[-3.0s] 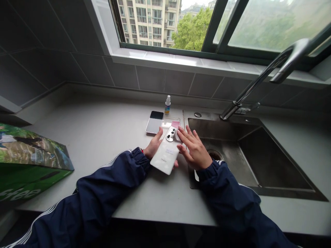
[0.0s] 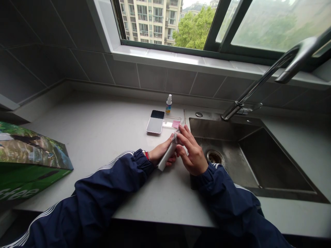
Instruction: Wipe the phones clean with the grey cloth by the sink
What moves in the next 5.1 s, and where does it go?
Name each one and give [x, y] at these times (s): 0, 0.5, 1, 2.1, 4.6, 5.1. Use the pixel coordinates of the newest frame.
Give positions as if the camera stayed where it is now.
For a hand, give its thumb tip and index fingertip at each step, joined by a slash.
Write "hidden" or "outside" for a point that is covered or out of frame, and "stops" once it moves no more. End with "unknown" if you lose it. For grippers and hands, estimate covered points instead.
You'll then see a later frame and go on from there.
white-backed smartphone: [169, 151] [166, 147] [163, 143] [161, 136] [170, 152] [170, 154]
grey cloth: [178, 134] [164, 149] [156, 158] [175, 141] [184, 140] [185, 138]
right hand: [179, 147]/[175, 133] [168, 165]/[160, 152] [161, 175]/[152, 165] [179, 153]/[176, 138] [188, 147]/[187, 126] [189, 147]/[184, 130]

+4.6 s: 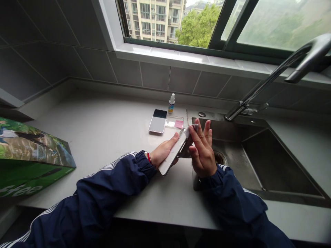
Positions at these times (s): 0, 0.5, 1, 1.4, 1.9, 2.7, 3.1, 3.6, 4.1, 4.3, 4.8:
white-backed smartphone: [173, 152] [173, 154] [171, 149] [172, 149] [173, 149] [177, 147] [176, 146] [175, 143] stops
grey cloth: [188, 141] [189, 138] [192, 147] [191, 145] [190, 146] [190, 131] [190, 131] [173, 147] [174, 144] [176, 145] [179, 145]
left hand: [178, 132]/[185, 147] [179, 133]/[181, 153] [184, 148]/[186, 157] [182, 149]/[184, 156] [181, 148]/[183, 156] [174, 132]/[191, 143] [169, 130]/[191, 140] [165, 129]/[187, 139] [162, 127]/[184, 134] [164, 128]/[186, 136] [165, 128]/[186, 135]
right hand: [191, 147]/[191, 126] [193, 147]/[188, 130] [198, 138]/[189, 129] [193, 139]/[191, 126] [192, 137]/[186, 131] [194, 135]/[191, 125] [193, 138]/[188, 131] [172, 162]/[166, 152] [180, 150]/[179, 144] [186, 144]/[184, 138] [191, 137]/[191, 143]

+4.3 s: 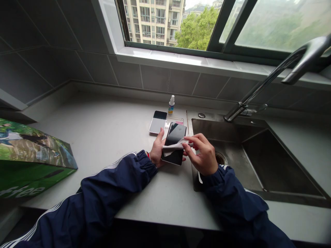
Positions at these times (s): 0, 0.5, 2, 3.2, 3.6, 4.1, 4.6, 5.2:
white-backed smartphone: [174, 143] [175, 143] [176, 151] [177, 155] [177, 154] [175, 144] [177, 154] [178, 150]
grey cloth: [176, 146] [179, 146] [181, 140] [179, 140] [180, 141] [171, 151] [182, 140] [174, 148]
left hand: [164, 129]/[186, 137] [165, 129]/[186, 136] [171, 132]/[190, 137] [173, 135]/[194, 153] [173, 134]/[192, 141] [163, 128]/[188, 138] [172, 134]/[193, 143] [168, 132]/[184, 132]
right hand: [186, 144]/[184, 139] [191, 138]/[191, 143] [179, 152]/[180, 131] [180, 147]/[182, 129] [181, 147]/[181, 129] [171, 169]/[164, 155] [181, 146]/[184, 128] [173, 158]/[170, 143]

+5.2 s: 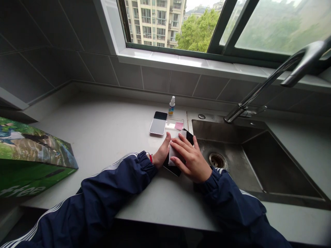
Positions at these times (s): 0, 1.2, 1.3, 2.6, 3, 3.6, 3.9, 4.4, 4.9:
white-backed smartphone: [178, 151] [171, 139] [171, 139] [176, 143] [178, 149] [171, 139] [171, 137] [172, 135] [165, 128]
grey cloth: [174, 148] [178, 144] [173, 150] [175, 142] [182, 138] [169, 149] [173, 145] [179, 142] [190, 144]
left hand: [168, 132]/[185, 133] [161, 127]/[182, 130] [159, 127]/[184, 132] [165, 130]/[185, 131] [174, 136]/[188, 129] [158, 126]/[182, 134] [160, 125]/[181, 130] [172, 129]/[178, 130] [162, 121]/[170, 128]
right hand: [173, 158]/[170, 143] [179, 156]/[173, 145] [175, 162]/[169, 150] [172, 158]/[175, 136] [180, 148]/[187, 128] [168, 168]/[164, 149] [177, 156]/[167, 151] [183, 149]/[175, 139] [187, 145]/[184, 141]

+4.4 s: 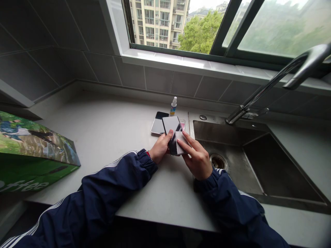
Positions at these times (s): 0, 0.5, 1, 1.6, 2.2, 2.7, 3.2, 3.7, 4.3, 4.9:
white-backed smartphone: [173, 135] [166, 129] [173, 136] [181, 131] [179, 126] stops
smartphone with rounded corners: [158, 123] [158, 123] [158, 123] [158, 123] [158, 123] [158, 123] [160, 122] [160, 123] [164, 123] [167, 127]
grey cloth: [180, 142] [191, 145] [183, 165] [186, 157] [183, 146] [188, 147] [186, 145] [186, 145] [191, 137] [194, 130]
left hand: [174, 130]/[180, 131] [164, 122]/[172, 128] [170, 126]/[177, 132] [174, 132]/[177, 141] [177, 136]/[170, 125] [174, 134]/[176, 133] [164, 129]/[151, 114] [160, 125]/[157, 124] [155, 118]/[156, 121] [158, 120]/[161, 124]
right hand: [184, 149]/[177, 139] [188, 145]/[186, 142] [179, 150]/[176, 153] [183, 142]/[182, 145] [180, 136]/[180, 140] [184, 138]/[185, 139] [185, 136]/[183, 138] [186, 136]/[184, 139] [191, 134]/[189, 132] [198, 128]/[195, 124]

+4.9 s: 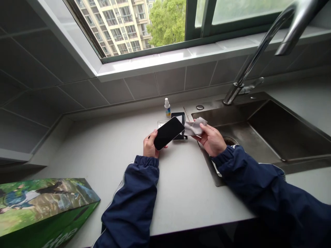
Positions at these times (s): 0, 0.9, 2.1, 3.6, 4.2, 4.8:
smartphone with rounded corners: [169, 133] [176, 136] [179, 137] [179, 147] stops
grey cloth: [195, 127] [172, 136] [183, 136] [182, 141] [181, 138] [181, 138]
left hand: [157, 130]/[161, 132] [164, 132]/[168, 134] [184, 146]/[176, 130] [168, 133]/[183, 133] [172, 136]/[182, 134] [174, 136]/[186, 135]
right hand: [199, 124]/[195, 121] [169, 155]/[165, 137] [186, 145]/[178, 130] [184, 149]/[175, 143] [181, 146]/[177, 134] [181, 145]/[178, 132]

